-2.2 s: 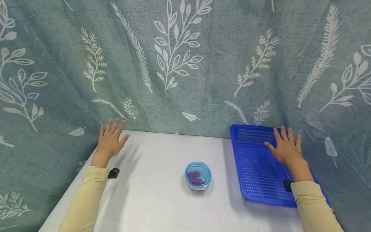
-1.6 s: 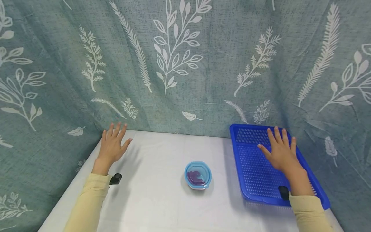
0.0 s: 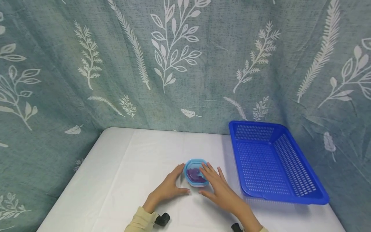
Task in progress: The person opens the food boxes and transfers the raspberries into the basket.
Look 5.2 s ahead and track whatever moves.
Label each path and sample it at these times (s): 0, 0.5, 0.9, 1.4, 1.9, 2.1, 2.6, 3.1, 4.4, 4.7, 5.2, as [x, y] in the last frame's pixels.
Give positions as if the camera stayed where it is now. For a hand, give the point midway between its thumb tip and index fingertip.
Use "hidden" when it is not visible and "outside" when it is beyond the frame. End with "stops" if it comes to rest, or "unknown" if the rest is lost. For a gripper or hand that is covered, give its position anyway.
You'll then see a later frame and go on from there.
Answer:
blue plastic lid: [197, 172] [197, 172] [195, 172] [193, 172] [192, 172] [193, 171] [192, 171] [192, 169] [190, 155] [193, 148] [197, 145]
right hand: [203, 177] [201, 175] [201, 176] [200, 178] [200, 179] [200, 178] [200, 176] [200, 175] [198, 154] [200, 148] [206, 142]

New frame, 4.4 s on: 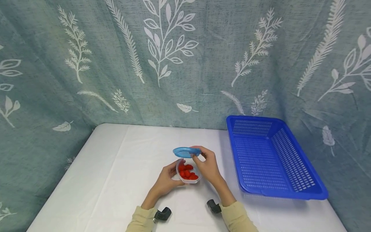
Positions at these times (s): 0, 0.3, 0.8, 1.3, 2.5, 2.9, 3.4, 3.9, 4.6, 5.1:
blue plastic lid: [187, 152] [189, 144] [194, 141] [194, 146] stops
right hand: [195, 151] [197, 145] [203, 138] [203, 141] [203, 142] [204, 143] [199, 136] [194, 145] [194, 164] [191, 169]

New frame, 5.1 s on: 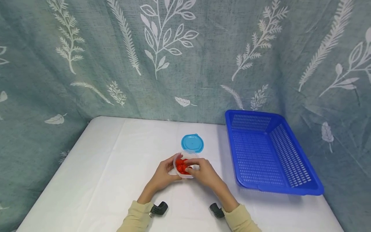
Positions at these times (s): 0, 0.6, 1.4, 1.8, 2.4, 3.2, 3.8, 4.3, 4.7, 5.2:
red raspberry: hidden hidden hidden hidden [191, 164] [204, 160] [235, 127] [240, 121] [241, 122] [238, 131]
right hand: [189, 165] [189, 167] [189, 165] [190, 164] [193, 164] [207, 160] [236, 126] [242, 121] [243, 122] [240, 130]

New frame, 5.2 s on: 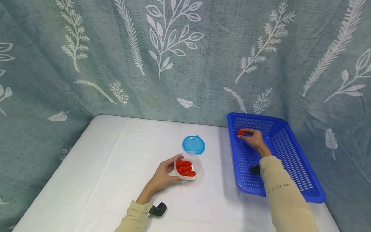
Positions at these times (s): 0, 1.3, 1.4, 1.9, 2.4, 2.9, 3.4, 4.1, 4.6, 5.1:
right hand: [242, 133] [239, 135] [239, 135] [240, 132] [249, 115] [240, 98] [215, 118] [194, 156] [192, 164] [191, 165]

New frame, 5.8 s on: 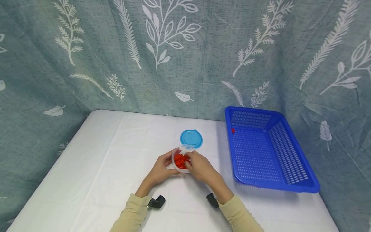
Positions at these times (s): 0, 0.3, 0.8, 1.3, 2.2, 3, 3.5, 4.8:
red raspberry: hidden hidden hidden [187, 157] [190, 163] [218, 143] [238, 126] [248, 118]
right hand: [189, 158] [189, 159] [188, 158] [188, 158] [192, 162] [219, 142] [238, 125] [249, 118]

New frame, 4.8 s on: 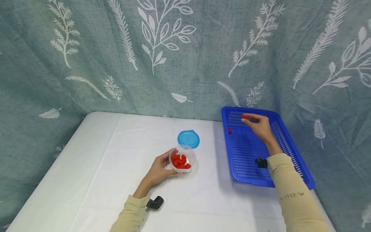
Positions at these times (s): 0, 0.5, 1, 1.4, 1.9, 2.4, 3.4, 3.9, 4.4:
red raspberry: [244, 117] [243, 126] [238, 132] stops
right hand: [245, 117] [243, 126] [239, 133] [239, 133] [239, 132] [242, 125] [206, 136] [191, 155] [187, 158]

